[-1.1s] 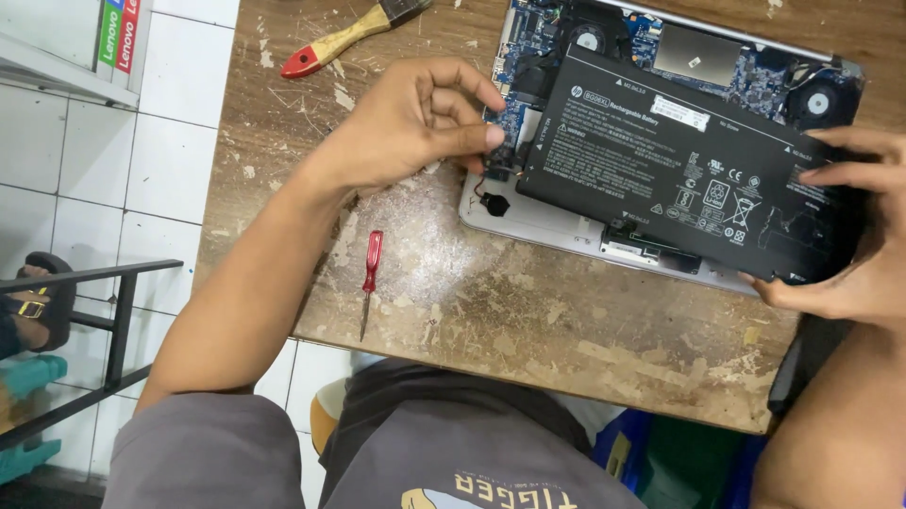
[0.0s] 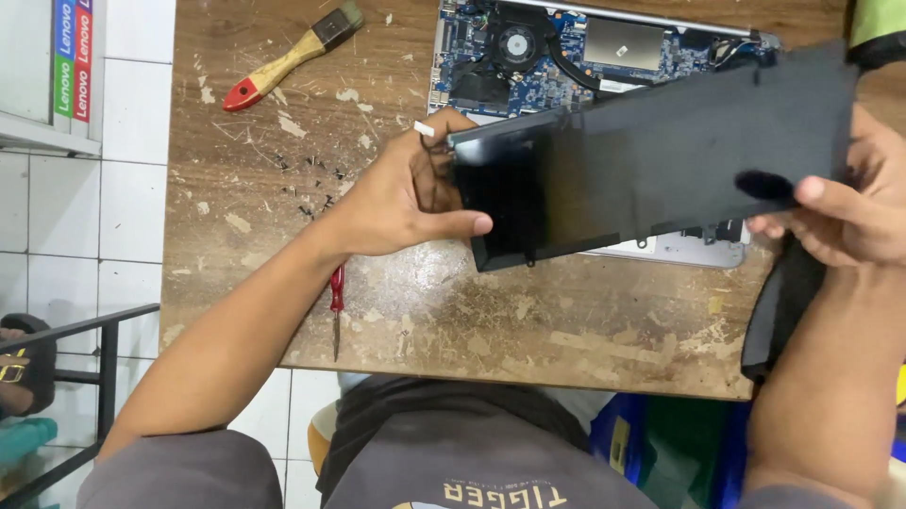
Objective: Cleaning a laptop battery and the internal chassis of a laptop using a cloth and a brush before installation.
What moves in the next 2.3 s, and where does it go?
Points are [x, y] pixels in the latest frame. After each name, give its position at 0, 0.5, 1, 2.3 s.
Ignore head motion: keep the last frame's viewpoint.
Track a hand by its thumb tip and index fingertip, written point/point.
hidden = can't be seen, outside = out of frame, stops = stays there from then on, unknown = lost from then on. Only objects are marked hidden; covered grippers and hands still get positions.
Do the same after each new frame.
black laptop battery: [651, 161] [613, 201] [500, 142] [464, 102]
left hand: [491, 228]/[485, 163] [508, 252]/[552, 234] [523, 240]/[525, 182] [463, 191]/[435, 173]
right hand: [799, 183]/[793, 128] [712, 170]/[721, 137] [647, 230]/[621, 154] [692, 194]/[677, 174]

